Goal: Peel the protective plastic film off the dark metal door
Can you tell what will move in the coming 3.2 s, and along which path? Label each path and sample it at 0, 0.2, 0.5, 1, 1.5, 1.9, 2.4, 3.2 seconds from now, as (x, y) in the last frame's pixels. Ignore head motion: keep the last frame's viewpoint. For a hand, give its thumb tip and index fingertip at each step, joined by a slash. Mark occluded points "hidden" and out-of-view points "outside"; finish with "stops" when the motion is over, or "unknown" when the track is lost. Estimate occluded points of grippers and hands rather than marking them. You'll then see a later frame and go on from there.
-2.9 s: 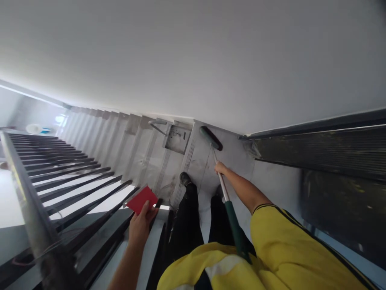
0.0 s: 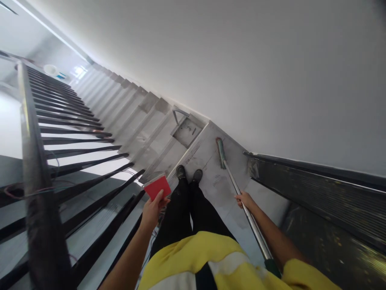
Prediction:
green broom with metal handle: (242, 205) (231, 196) (216, 173) (213, 180) (225, 167) (218, 153) (221, 152) (219, 163)
left hand: (163, 191)/(162, 193) (164, 193)/(163, 197) (163, 189)/(163, 192) (163, 189)/(163, 192) (166, 187)/(166, 190) (163, 187)/(162, 190) (167, 187)/(167, 190) (166, 184)/(166, 186)
right hand: (234, 195)/(236, 195) (221, 187)/(225, 187) (209, 168)/(212, 168) (206, 177)/(209, 175) (223, 173)/(222, 171) (219, 159)/(217, 151) (224, 158)/(222, 152) (223, 170)/(221, 164)

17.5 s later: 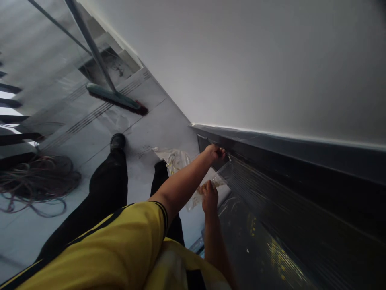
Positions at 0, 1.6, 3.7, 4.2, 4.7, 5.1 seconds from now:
clear protective plastic film: (222, 176) hidden (217, 170) (215, 169) stops

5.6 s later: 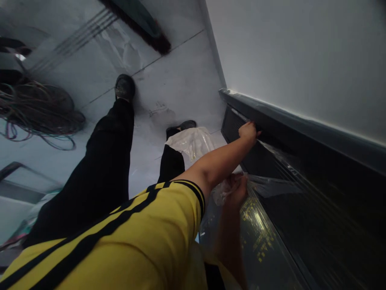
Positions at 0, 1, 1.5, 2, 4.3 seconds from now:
clear protective plastic film: (258, 172) (257, 171) (259, 171) (257, 171) outside
left hand: (255, 125)/(255, 122) (242, 124)/(243, 125) (242, 122)/(243, 121) (240, 124)/(240, 124) outside

